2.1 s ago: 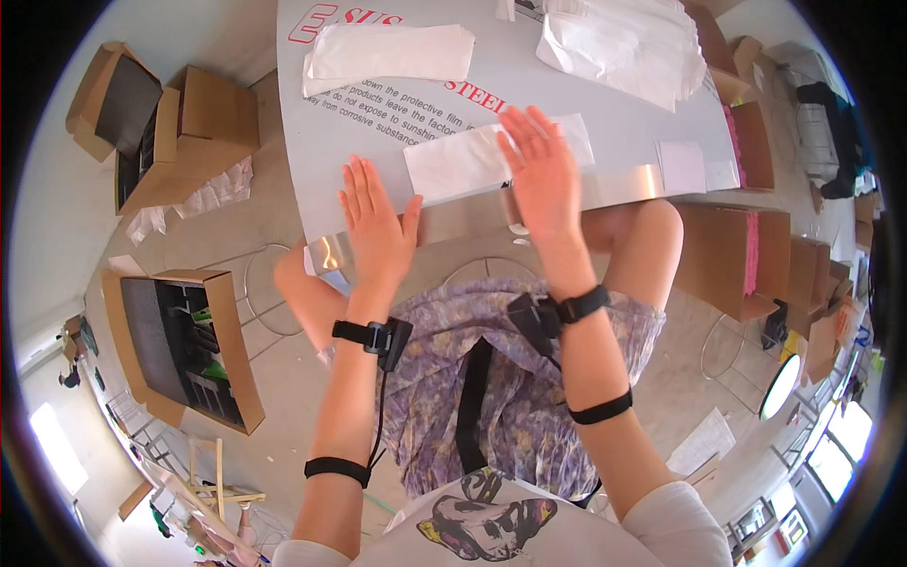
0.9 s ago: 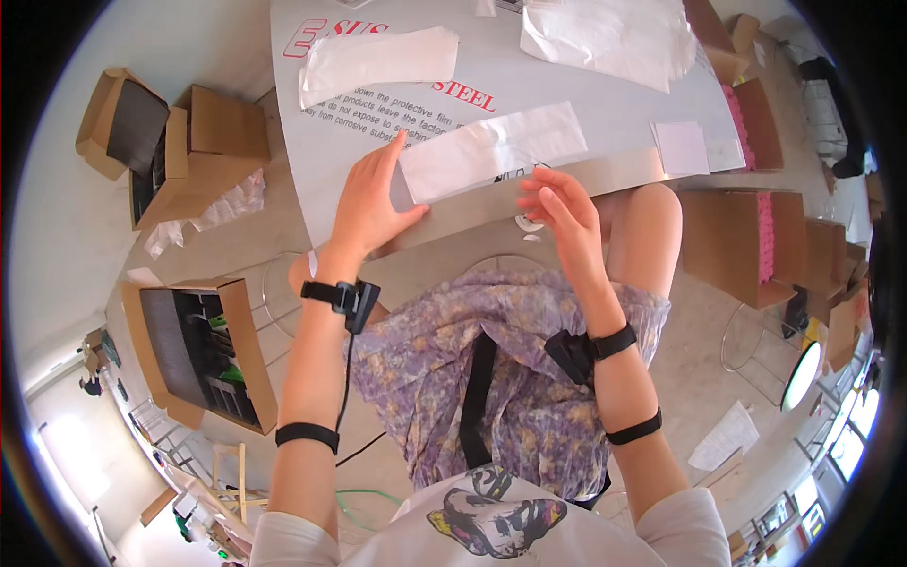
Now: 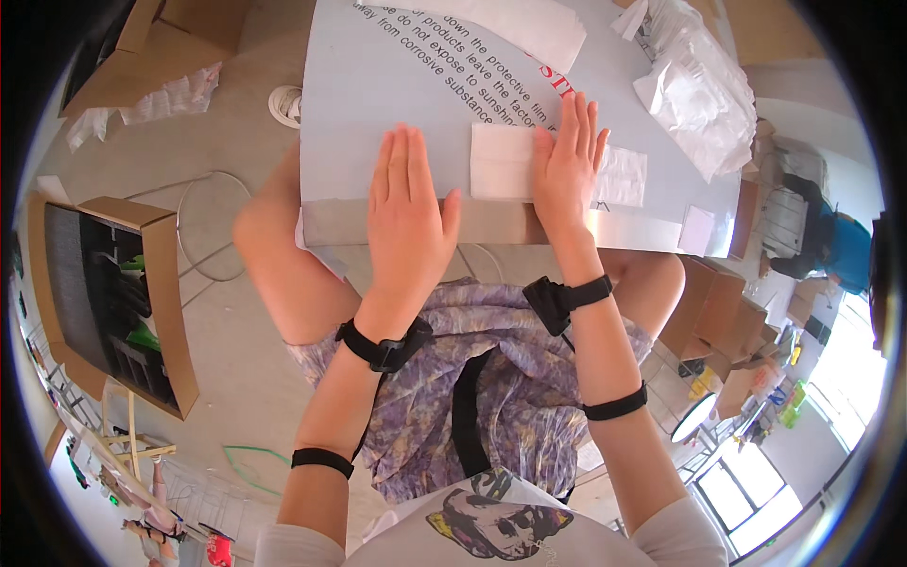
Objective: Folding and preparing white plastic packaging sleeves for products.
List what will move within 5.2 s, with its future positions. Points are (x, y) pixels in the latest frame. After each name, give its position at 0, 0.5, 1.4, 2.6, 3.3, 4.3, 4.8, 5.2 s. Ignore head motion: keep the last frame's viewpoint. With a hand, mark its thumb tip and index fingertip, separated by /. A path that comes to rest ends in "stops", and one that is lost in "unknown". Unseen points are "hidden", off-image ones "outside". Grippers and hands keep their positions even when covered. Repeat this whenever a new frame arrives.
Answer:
white plastic sleeve: (503, 17) (503, 17) (503, 17) (503, 17) (508, 3) (631, 420) (598, 427) (601, 426)
left hand: (467, 198)/(418, 135) (484, 211)/(467, 182) (471, 205)/(464, 186) (554, 74)/(544, 57) (501, 25)/(481, 12) (607, 439)/(612, 389) (565, 423)/(572, 405) (575, 420)/(579, 419)
right hand: (542, 131)/(568, 99) (492, 135)/(488, 98) (513, 126)/(504, 89) (595, 223)/(594, 219) (613, 213)/(607, 207) (586, 415)/(632, 418) (563, 425)/(609, 422) (576, 422)/(603, 416)

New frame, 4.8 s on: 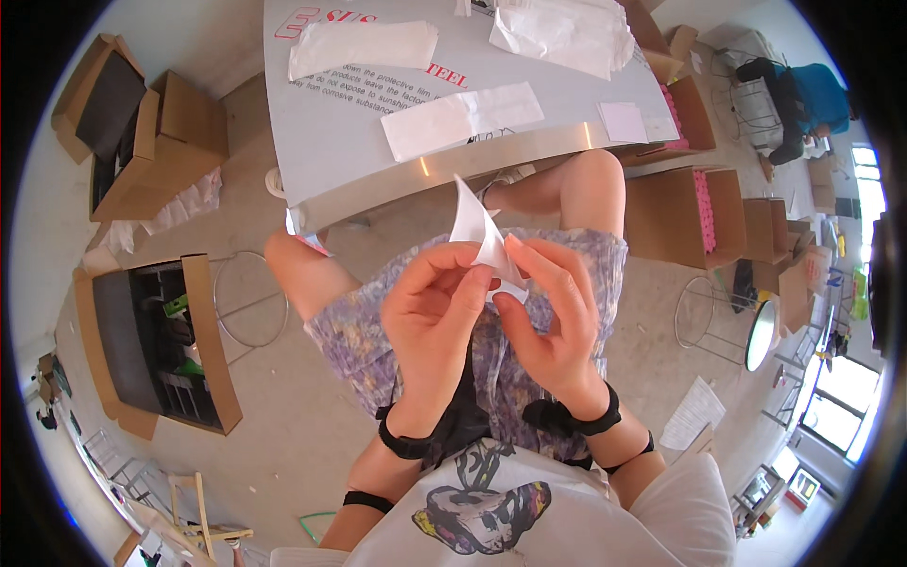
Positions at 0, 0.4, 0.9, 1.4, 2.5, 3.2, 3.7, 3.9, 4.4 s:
stack of folded white plastic sleeves: (463, 119) (463, 119) (463, 119) (463, 119) (463, 119) (463, 119) (463, 119) (463, 119) (479, 137)
white plastic sleeve: (482, 238) (471, 228) (462, 234) (282, 149) (369, 163) (368, 167) (363, 156) (327, 160) (327, 160)
left hand: (482, 273)/(477, 251) (485, 263)/(482, 256) (463, 236)/(457, 232) (285, 144)/(281, 140) (318, 183)/(302, 177) (316, 190)/(297, 197) (309, 199)/(292, 191) (330, 163)/(303, 134) (479, 156)/(455, 114)
right hand: (501, 293)/(509, 244) (505, 278)/(508, 246) (480, 230)/(470, 203) (305, 128)/(299, 123) (463, 135)/(475, 125) (469, 149)/(489, 130) (469, 153)/(491, 131) (504, 143)/(528, 128) (536, 128)/(547, 134)

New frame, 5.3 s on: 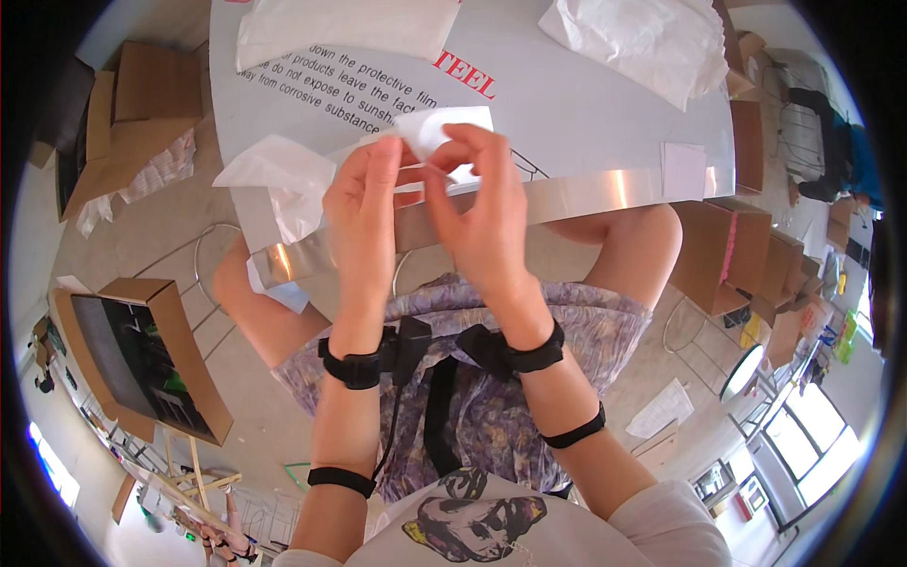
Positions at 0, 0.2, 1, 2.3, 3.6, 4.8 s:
stack of folded white plastic sleeves: (446, 136) (428, 155) (429, 160) (421, 161) (412, 167) (412, 167)
white plastic sleeve: (305, 181) (305, 181) (305, 181) (305, 181) (318, 127) (455, 150)
left hand: (386, 136)/(410, 144) (387, 157)/(388, 164) (378, 167)/(375, 173) (390, 206)/(363, 112) (322, 170)/(250, 145) (354, 211)/(357, 182)
right hand: (433, 174)/(454, 131) (419, 196)/(438, 147) (573, 114)/(546, 67) (529, 108)/(504, 72) (315, 212)/(358, 137) (549, 140)/(538, 130)

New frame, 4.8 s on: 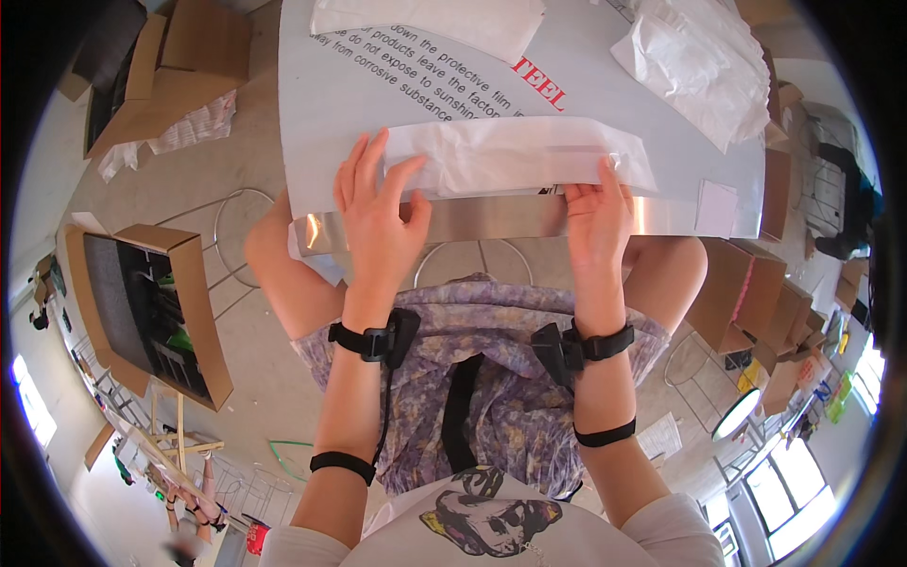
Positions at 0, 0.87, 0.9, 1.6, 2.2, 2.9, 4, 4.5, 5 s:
white plastic sleeve: (517, 153) (484, 156) (467, 157) (487, 157) (441, 161) (432, 158) (504, 157) (506, 142) (506, 142)
left hand: (410, 193)/(421, 165) (410, 178)/(410, 141) (412, 173)/(412, 135) (402, 141)/(415, 124) (375, 164)/(329, 143) (366, 169)/(316, 142) (446, 169)/(406, 127) (447, 167)/(407, 119) (502, 184)/(457, 124)
right hand: (607, 160)/(596, 148) (506, 123)/(531, 82) (479, 110)/(503, 65) (452, 101)/(473, 63) (445, 103)/(476, 61) (437, 119)/(456, 75) (534, 165)/(576, 128) (544, 157)/(590, 123) (569, 135)/(535, 111)

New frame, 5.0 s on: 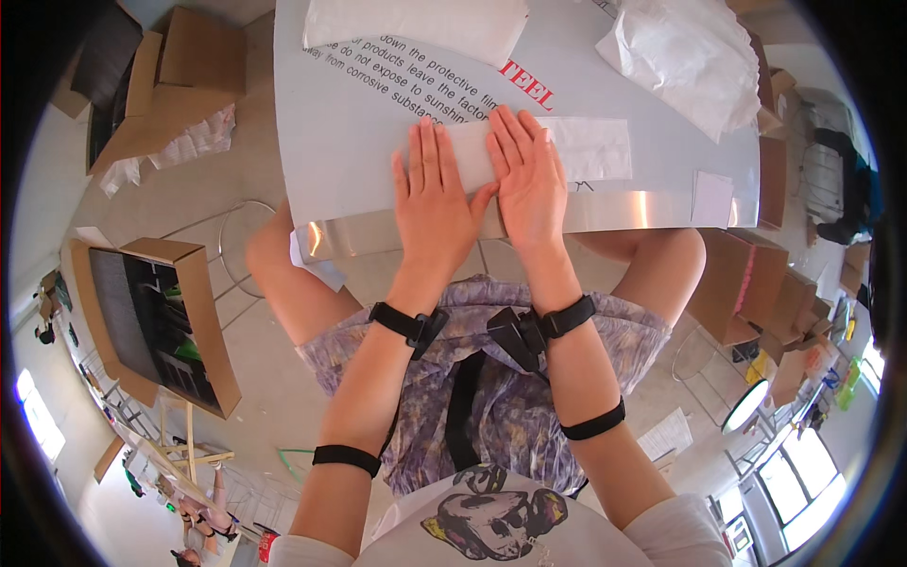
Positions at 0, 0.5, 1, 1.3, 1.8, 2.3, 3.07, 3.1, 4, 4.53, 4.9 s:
white plastic sleeve: (417, 21) (417, 21) (423, 10) (420, 8) (382, 99) (482, 408) (454, 374) (455, 373) (455, 316) (378, 148) (442, 151)
left hand: (490, 184)/(443, 130) (488, 74)/(472, 55) (471, 60)/(456, 49) (455, 57)/(444, 52) (313, 185)/(314, 173) (487, 443)/(459, 397) (452, 382)/(447, 372) (453, 382)/(447, 372) (417, 336)/(413, 328) (349, 228)/(338, 220) (330, 178)/(338, 171)
right hand: (549, 133)/(519, 112) (537, 207)/(508, 182) (540, 192)/(513, 165) (541, 186)/(513, 164) (513, 253)/(522, 215) (485, 416)/(496, 409) (463, 381)/(461, 362) (464, 377)/(462, 360) (476, 333)/(488, 308) (419, 161)/(405, 145) (552, 158)/(545, 152)

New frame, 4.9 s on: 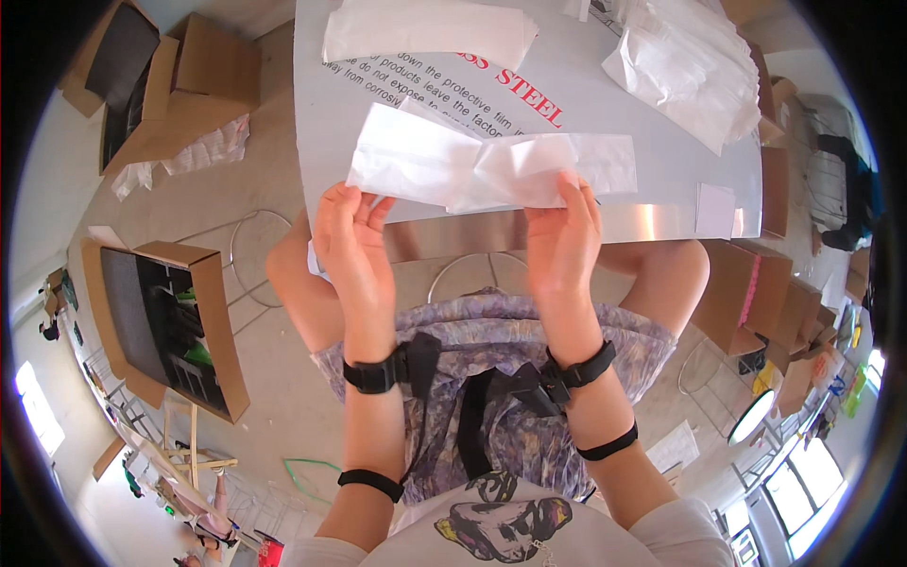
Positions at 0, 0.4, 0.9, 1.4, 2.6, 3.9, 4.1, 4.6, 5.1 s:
stack of folded white plastic sleeves: (592, 162) (592, 162) (592, 162) (592, 162) (592, 162) (541, 159) (510, 155) (496, 169) (497, 171)
white plastic sleeve: (461, 167) (467, 173) (433, 178) (440, 178) (368, 192) stops
left hand: (349, 193)/(356, 185) (388, 132)/(360, 130) (324, 195)/(304, 191) (345, 199)/(313, 193) (504, 222)/(493, 141) (553, 209)/(513, 148) (462, 143)/(475, 145) (462, 152)/(454, 159) (460, 156)/(449, 161)
right hand: (569, 175)/(561, 169) (547, 199)/(560, 183) (529, 167)/(560, 126) (527, 166)/(564, 113) (618, 175)/(645, 161) (558, 179)/(591, 146) (498, 196)/(524, 145) (591, 176)/(610, 152) (605, 153)/(588, 115)

